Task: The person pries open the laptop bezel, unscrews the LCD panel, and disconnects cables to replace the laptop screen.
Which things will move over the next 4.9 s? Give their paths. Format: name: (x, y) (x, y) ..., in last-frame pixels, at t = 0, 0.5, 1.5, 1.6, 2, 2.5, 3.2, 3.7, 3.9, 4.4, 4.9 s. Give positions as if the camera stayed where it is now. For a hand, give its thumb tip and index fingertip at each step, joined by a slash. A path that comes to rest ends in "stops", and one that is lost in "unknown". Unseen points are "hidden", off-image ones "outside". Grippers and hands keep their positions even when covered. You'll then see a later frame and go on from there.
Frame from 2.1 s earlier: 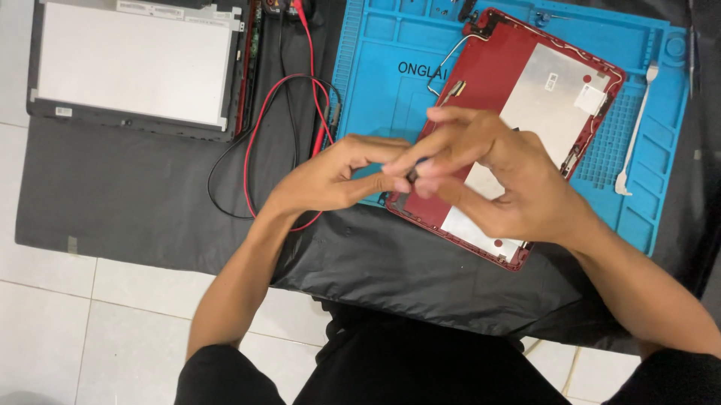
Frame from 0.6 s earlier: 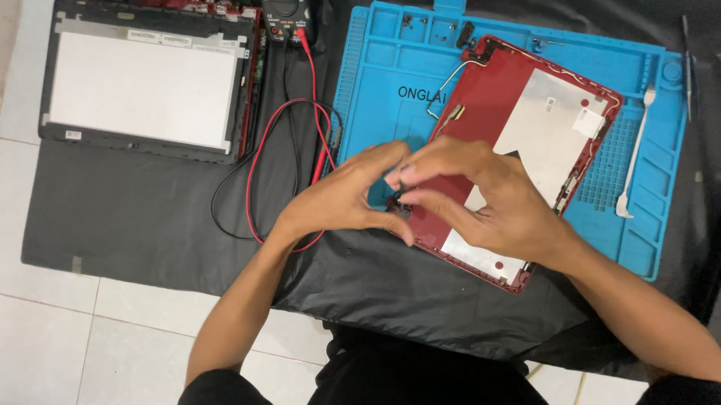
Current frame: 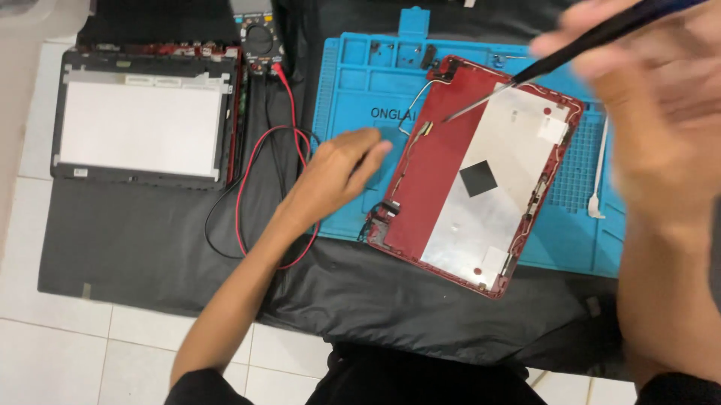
black and blue screwdriver: (552, 62) (622, 5) (526, 21) (521, 24) (511, 29) (493, 42) (488, 33) (486, 30) (492, 25) (489, 31) (486, 37)
left hand: (388, 153)/(375, 154) (408, 50)/(407, 38) (407, 83)/(410, 81) (415, 68)/(420, 63) (445, 44)/(453, 30) (464, 67)/(477, 54) (484, 53)/(512, 29) (491, 65)/(494, 28) (490, 68)/(486, 44) (421, 94)/(450, 64) (428, 102)/(451, 53)
right hand: (601, 62)/(625, 40) (705, 17)/outside (529, 29)/outside (524, 31)/outside (512, 36)/outside (497, 44)/(543, 11) (496, 21)/outside (491, 26)/outside (487, 27)/outside (500, 16)/outside (492, 31)/outside

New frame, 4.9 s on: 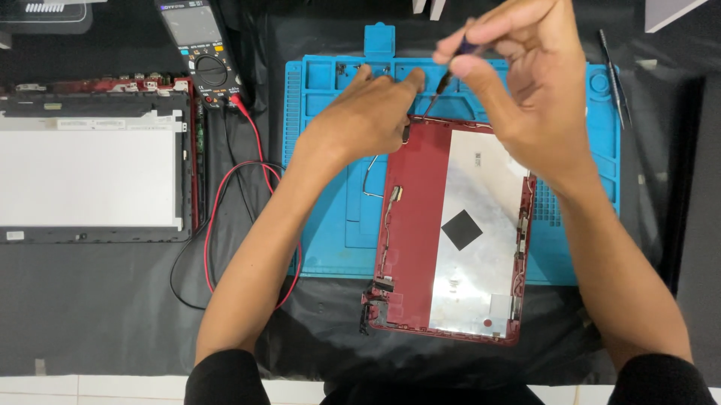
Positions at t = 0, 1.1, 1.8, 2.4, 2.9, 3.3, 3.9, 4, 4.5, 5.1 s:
black and blue screwdriver: (448, 77) (485, 36) (501, 41) (509, 48) (486, 92) (478, 74) (437, 90) (449, 84) (490, 70) (491, 69)
black metal laptop hinge: (406, 133) (406, 133) (406, 133) (398, 134) (410, 114) (429, 71) (431, 61) (428, 63) (440, 75) (444, 73)
left hand: (394, 128)/(414, 77) (391, 90)/(389, 85) (374, 71)/(368, 64) (385, 124)/(387, 88) (392, 103)/(398, 74) (419, 69)/(402, 64) (431, 60)/(421, 86) (425, 62)/(425, 85) (439, 69)/(431, 83) (441, 75)/(422, 82)
right hand: (455, 70)/(490, 34) (531, 46)/outside (559, 35)/outside (564, 25)/outside (461, 88)/(462, 57) (441, 82)/(453, 93) (444, 84)/(459, 69) (438, 87)/(456, 66) (442, 90)/(448, 71) (451, 82)/(451, 77)

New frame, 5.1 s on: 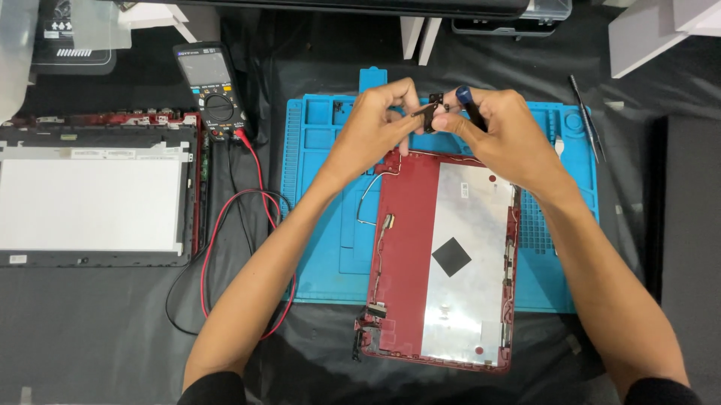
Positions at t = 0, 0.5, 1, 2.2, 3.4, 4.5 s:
red laptop lid cover: (445, 256) (445, 256) (445, 256) (449, 255) (449, 258) (387, 274)
black and blue screwdriver: (472, 109) (491, 97) (554, 76) (537, 160) (525, 198) (525, 198)
black metal laptop hinge: (431, 111) (441, 100) (508, 69) (480, 104) stops
thin white antenna cable: (370, 188) (370, 188) (370, 188) (370, 188) (370, 188) (409, 174)
left hand: (429, 114)/(413, 119) (428, 101)/(422, 110) (398, 65)/(403, 80) (400, 170)/(379, 139) (381, 215)/(368, 173) (378, 184)/(404, 175)
right hand: (438, 119)/(438, 115) (450, 116)/(445, 105) (508, 82)/(520, 70) (527, 122)/(535, 117) (505, 305)/(508, 277) (434, 380)/(423, 347)

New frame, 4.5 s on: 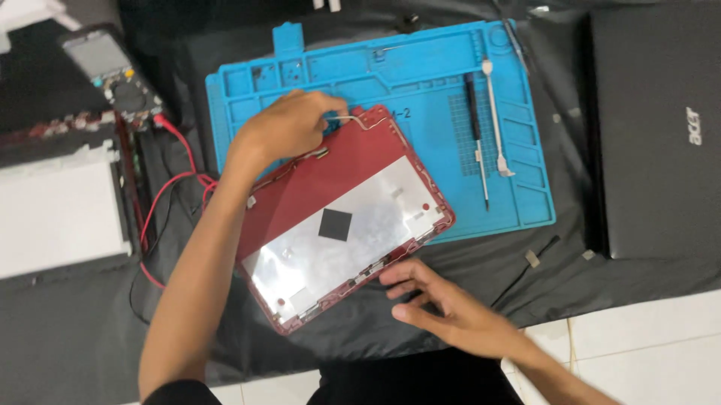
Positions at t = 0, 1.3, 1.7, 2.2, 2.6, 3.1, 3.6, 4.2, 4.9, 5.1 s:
dark metal tweezers: (513, 40) (421, 98) (417, 118) (413, 118) (414, 118) (415, 114) (418, 110) (421, 110) (416, 111) (417, 114)
thin white antenna cable: (347, 117) (353, 136) (356, 140) (359, 139) (358, 139) (357, 146) (358, 146) (363, 150) (363, 144) (362, 141)
left hand: (319, 134)/(344, 119) (352, 147)/(358, 130) (352, 146)/(363, 132) (355, 144)/(359, 135) (355, 147)/(365, 133) (356, 153)/(369, 139) (360, 155)/(365, 142) (359, 155)/(363, 141) (363, 144)/(361, 139) (363, 144)/(363, 136)
right hand: (399, 309)/(388, 282) (411, 120)/(415, 101) (404, 137)/(411, 124) (400, 139)/(406, 125) (400, 140)/(406, 126) (404, 135)/(409, 122) (405, 131)/(411, 118) (410, 129)/(415, 117) (405, 131)/(410, 118) (405, 132)/(410, 122)

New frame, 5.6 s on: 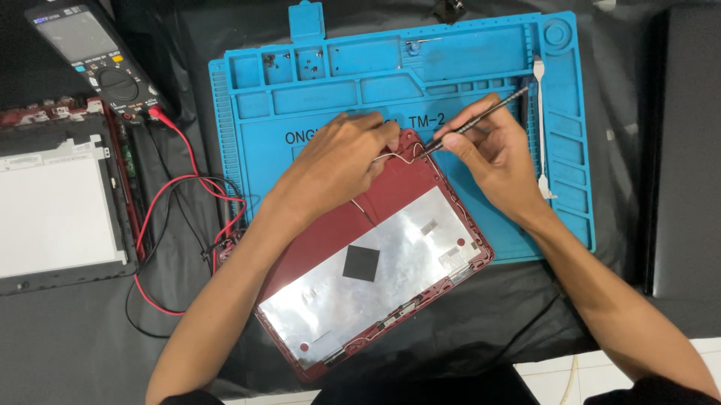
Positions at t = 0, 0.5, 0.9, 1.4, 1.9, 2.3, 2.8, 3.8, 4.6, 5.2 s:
dark metal tweezers: (470, 124) (461, 128) (456, 131) (462, 125) (470, 122) (479, 128) (463, 183) (452, 190) (515, 131) (535, 120)
thin white antenna cable: (390, 155) (390, 154) (389, 155) (391, 157) (395, 147) (404, 150) stops
left hand: (378, 162)/(389, 143) (378, 161)/(389, 148) (379, 158)/(388, 147) (392, 169)/(389, 154) (394, 164)/(397, 139) (393, 169)/(391, 153) (390, 153)/(384, 149) (393, 151)/(385, 146) (407, 187)/(394, 135) (416, 194)/(402, 116)
right hand: (447, 140)/(456, 124) (439, 142)/(447, 128) (434, 146)/(441, 135) (441, 140)/(449, 128) (450, 131)/(460, 120) (453, 141)/(466, 125) (431, 180)/(436, 165) (433, 182)/(433, 176) (486, 132)/(506, 122) (511, 122)/(522, 109)

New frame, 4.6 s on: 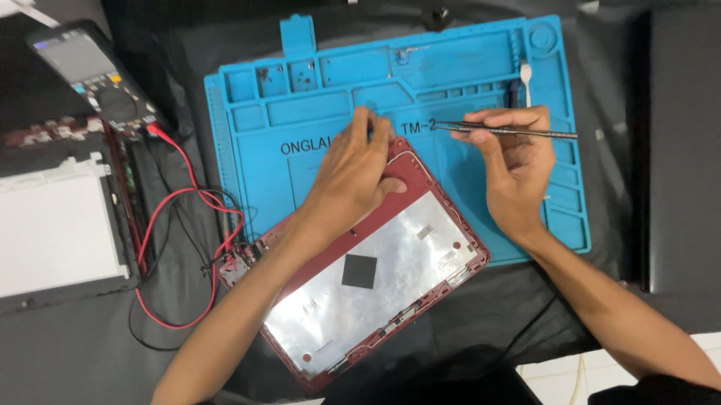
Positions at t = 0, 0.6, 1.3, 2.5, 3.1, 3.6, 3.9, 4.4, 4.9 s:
red laptop lid cover: (356, 264) (356, 261) (369, 300) (298, 252) (307, 240) (300, 245) (299, 242) (315, 232) (315, 245)
dark metal tweezers: (502, 129) (521, 118) (551, 108) hidden hidden (552, 236) (551, 217) hidden hidden
thin white antenna cable: (398, 156) (399, 150) (388, 169) (195, 133) (181, 102) (90, 169) (103, 171) (190, 203) (240, 273)
left hand: (404, 189)/(389, 140) (412, 196)/(395, 121) (412, 210)/(399, 170) (233, 179)/(140, 128) (214, 153)/(112, 104) (222, 170)/(117, 116) (229, 166)/(127, 117) (257, 176)/(139, 100) (179, 198)/(110, 102)
right hand: (476, 132)/(494, 122) (498, 121)/(508, 109) (539, 111)/(539, 88) unknown

